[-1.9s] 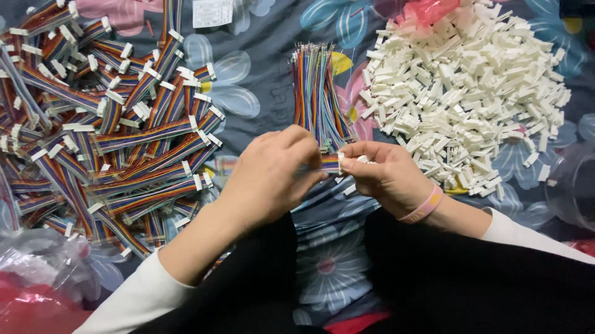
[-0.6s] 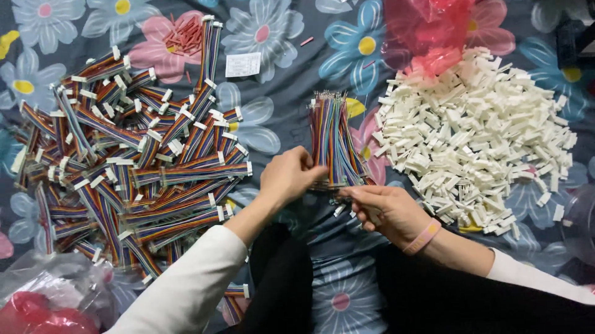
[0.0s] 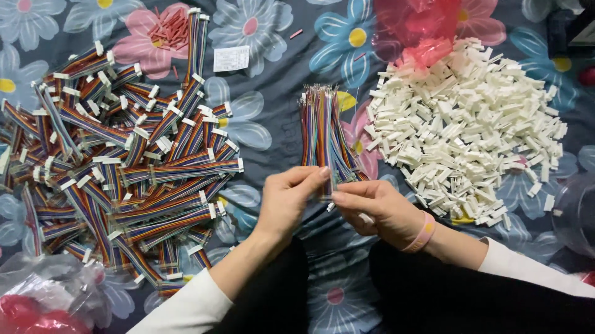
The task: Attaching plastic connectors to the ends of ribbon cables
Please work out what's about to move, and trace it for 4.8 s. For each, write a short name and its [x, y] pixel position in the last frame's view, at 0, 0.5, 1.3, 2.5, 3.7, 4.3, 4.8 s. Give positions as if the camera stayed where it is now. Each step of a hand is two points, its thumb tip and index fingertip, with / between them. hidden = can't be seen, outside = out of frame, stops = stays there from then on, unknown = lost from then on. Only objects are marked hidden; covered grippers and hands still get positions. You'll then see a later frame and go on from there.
rainbow ribbon cable: [324, 148] [312, 161] [323, 228] [322, 223] [300, 228] [300, 236] [285, 228]
white plastic connector: hidden hidden hidden hidden [333, 195] [335, 205] [337, 207]
left hand: [330, 174]/[329, 172] [331, 174]/[334, 173] [351, 202]/[353, 204] [348, 194]/[354, 190] [338, 214]/[344, 213] [338, 234]/[345, 233] [321, 221]/[325, 227]
right hand: [337, 196]/[328, 196] [330, 214]/[333, 216] [342, 172]/[336, 184] [352, 161]/[344, 179] [338, 191]/[328, 195] [338, 213]/[332, 206] [342, 211]/[331, 204]

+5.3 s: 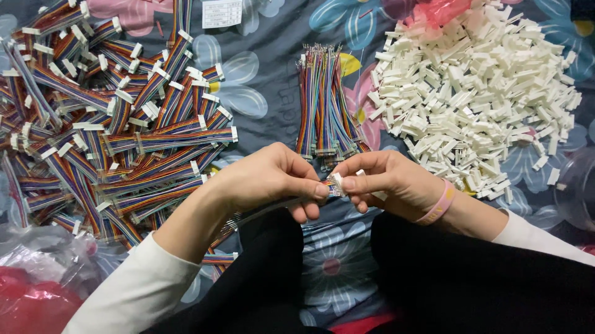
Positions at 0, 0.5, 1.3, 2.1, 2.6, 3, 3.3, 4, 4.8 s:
rainbow ribbon cable: [281, 203] [280, 206] [282, 207] [319, 179] [234, 166] [164, 159] stops
white plastic connector: [337, 181] [336, 184] [339, 179] [342, 174] [290, 162] [217, 153] stops
rainbow ribbon cable: hidden hidden hidden hidden hidden [305, 110] [296, 111] [309, 128] [326, 203]
left hand: [325, 196]/[325, 201] [326, 199]/[323, 204] [339, 193]/[337, 202] [333, 179]/[324, 193] [278, 168]/[270, 178] [307, 152]/[292, 151] [307, 151]/[293, 148] [337, 153]/[338, 159] [357, 177]/[351, 188]
right hand: [342, 186]/[335, 178] [339, 186]/[333, 180] [341, 184]/[339, 177] [342, 178]/[343, 169] [341, 164]/[339, 164] [342, 157]/[341, 171] [335, 164]/[331, 174] [333, 185]/[334, 189] [353, 150]/[330, 153]

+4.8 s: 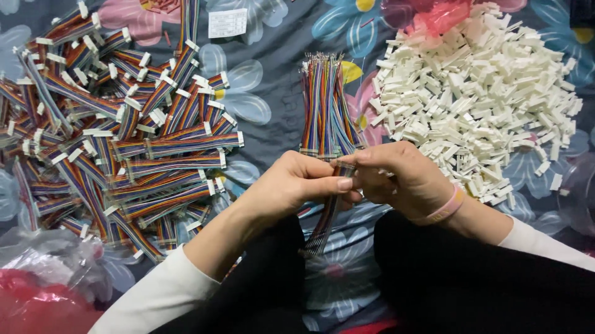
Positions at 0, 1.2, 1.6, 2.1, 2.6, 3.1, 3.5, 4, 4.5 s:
rainbow ribbon cable: [328, 210] [325, 200] [311, 148] [295, 210] [295, 212] [283, 210] [282, 211] [281, 213] [281, 217]
white plastic connector: hidden hidden [354, 164] [335, 183] [334, 185] [340, 190] [337, 191] [335, 194] [336, 196]
left hand: [359, 185]/[353, 196] [353, 163]/[358, 166] [311, 140]/[313, 157] [333, 202]/[338, 203] [336, 206]/[341, 207] [325, 205]/[325, 210] [324, 207]/[323, 211] [322, 212]/[321, 215] [325, 216]/[323, 217]
right hand: [355, 158]/[333, 161] [361, 132]/[342, 133] [353, 164]/[341, 159] [341, 189]/[336, 178] [344, 194]/[335, 184] [345, 196]/[336, 187] [342, 197]/[334, 187] [340, 200]/[334, 190] [339, 200]/[334, 195]

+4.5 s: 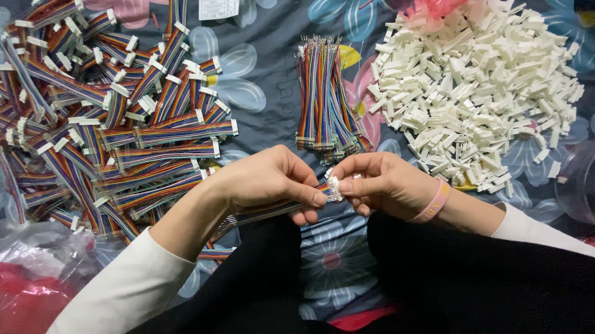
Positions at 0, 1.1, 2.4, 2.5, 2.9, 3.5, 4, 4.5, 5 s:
rainbow ribbon cable: [278, 207] [285, 212] [333, 182] [331, 178] [331, 175] [285, 179] [299, 167] [296, 169] [171, 125]
white plastic connector: [335, 186] [337, 179] [343, 178] [344, 175] [341, 171] [341, 172] [354, 167] [351, 166] [277, 140]
left hand: [323, 205]/[320, 206] [332, 196]/[332, 201] [334, 183]/[329, 199] [334, 184]/[331, 199] [335, 178]/[327, 187] [328, 172]/[323, 178] [330, 168]/[329, 166] [336, 168]/[335, 173] [236, 139]/[226, 116]
right hand: [337, 190]/[332, 184] [336, 187]/[336, 179] [341, 181]/[341, 173] [342, 178]/[342, 171] [342, 176]/[341, 168] [342, 177]/[339, 171] [352, 165]/[347, 162] [349, 167]/[345, 167] [350, 153]/[347, 157]

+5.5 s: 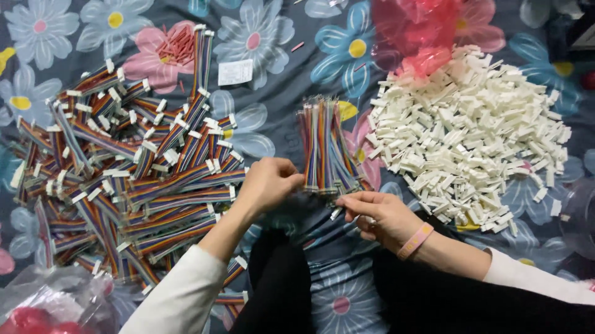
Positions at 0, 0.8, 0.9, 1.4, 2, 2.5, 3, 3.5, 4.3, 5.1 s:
rainbow ribbon cable: [308, 148] [336, 167] [330, 166] [315, 175] [308, 197] [326, 243] [332, 242] [323, 238] [320, 235] [282, 227]
left hand: [304, 179]/[298, 182] [335, 203]/[329, 199] [336, 206]/[337, 199] [338, 192]/[329, 207] [301, 154]/[310, 153] [357, 212]/[350, 223] [360, 216]/[361, 221] [352, 204]/[355, 211] [344, 198]/[350, 199] [318, 192]/[324, 195]
right hand: [342, 200]/[338, 201] [337, 208]/[331, 206] [336, 211]/[334, 211] [333, 226]/[342, 229] [330, 242]/[333, 244] [337, 184]/[334, 200] [342, 186]/[339, 195] [345, 176]/[339, 188] [356, 172]/[344, 186] [345, 207]/[333, 192]

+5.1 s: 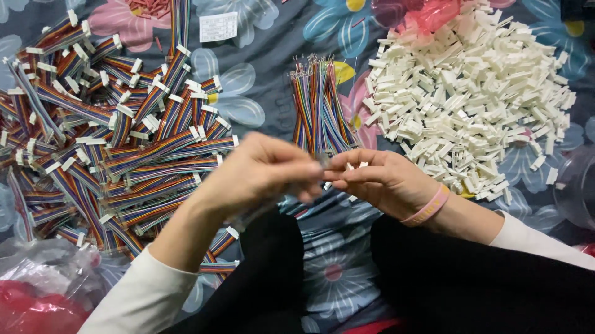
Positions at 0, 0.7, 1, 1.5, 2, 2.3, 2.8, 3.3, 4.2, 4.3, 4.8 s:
rainbow ribbon cable: [277, 197] [299, 218] [293, 221] [282, 214] [282, 213] [280, 210] [281, 211] [278, 213] [279, 218] [281, 218] [286, 209]
white plastic connector: [351, 167] [333, 185] [336, 188] [339, 186] [338, 188] [338, 189] [338, 189] [335, 191] [333, 185] [337, 186] [339, 181]
left hand: [316, 159]/[322, 162] [341, 205]/[348, 204] [337, 209]/[343, 209] [329, 206]/[330, 212] [325, 204]/[328, 211] [325, 204]/[325, 210] [327, 202]/[323, 206] [329, 206]/[323, 209] [331, 200]/[329, 205] [331, 199]/[332, 203] [323, 184]/[327, 192]
right hand: [344, 176]/[331, 161] [336, 190]/[325, 185] [339, 191]/[330, 188] [343, 187]/[332, 180] [344, 191]/[330, 182] [342, 191]/[329, 182] [342, 190]/[330, 181] [339, 190]/[330, 184] [335, 191]/[331, 183] [336, 189]/[332, 181] [342, 184]/[336, 178]

